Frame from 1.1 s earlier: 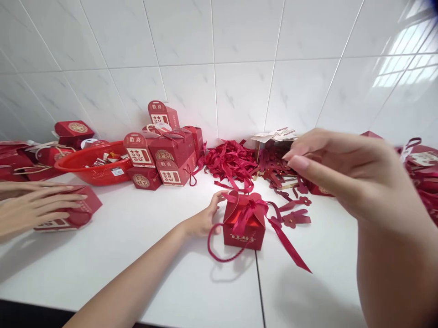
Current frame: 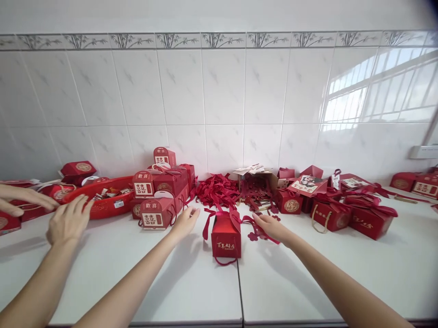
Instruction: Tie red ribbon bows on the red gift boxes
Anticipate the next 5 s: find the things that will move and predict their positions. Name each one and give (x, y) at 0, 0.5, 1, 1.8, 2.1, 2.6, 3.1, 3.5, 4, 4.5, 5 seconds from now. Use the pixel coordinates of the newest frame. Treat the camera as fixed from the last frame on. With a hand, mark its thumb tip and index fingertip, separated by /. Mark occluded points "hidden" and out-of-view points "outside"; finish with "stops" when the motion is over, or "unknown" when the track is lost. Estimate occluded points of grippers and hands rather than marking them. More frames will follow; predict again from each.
red gift box with gold lettering and cord handle: (227, 237) (230, 246) (230, 249) (230, 252) stops
red satin ribbon: (231, 217) (234, 222) (235, 224) (231, 226) (231, 228) (231, 230) (234, 228) (234, 229) (238, 230) stops
left hand: (201, 211)/(199, 216) (214, 215)/(209, 231) (213, 218)/(211, 229) (221, 225)/(214, 227) (227, 233)/(222, 230) (228, 235)/(224, 230) (230, 227)/(218, 234) (224, 224)/(212, 234) (210, 234)/(203, 252) (190, 226)/(194, 234) (190, 226)/(193, 232)
right hand: (250, 215)/(259, 226) (244, 219)/(254, 229) (251, 222)/(253, 233) (238, 223)/(243, 229) (237, 226)/(245, 230) (237, 227)/(241, 229) (247, 227)/(248, 234) (252, 232)/(251, 237) (255, 241)/(255, 244) (256, 236)/(255, 234) (256, 233)/(263, 235)

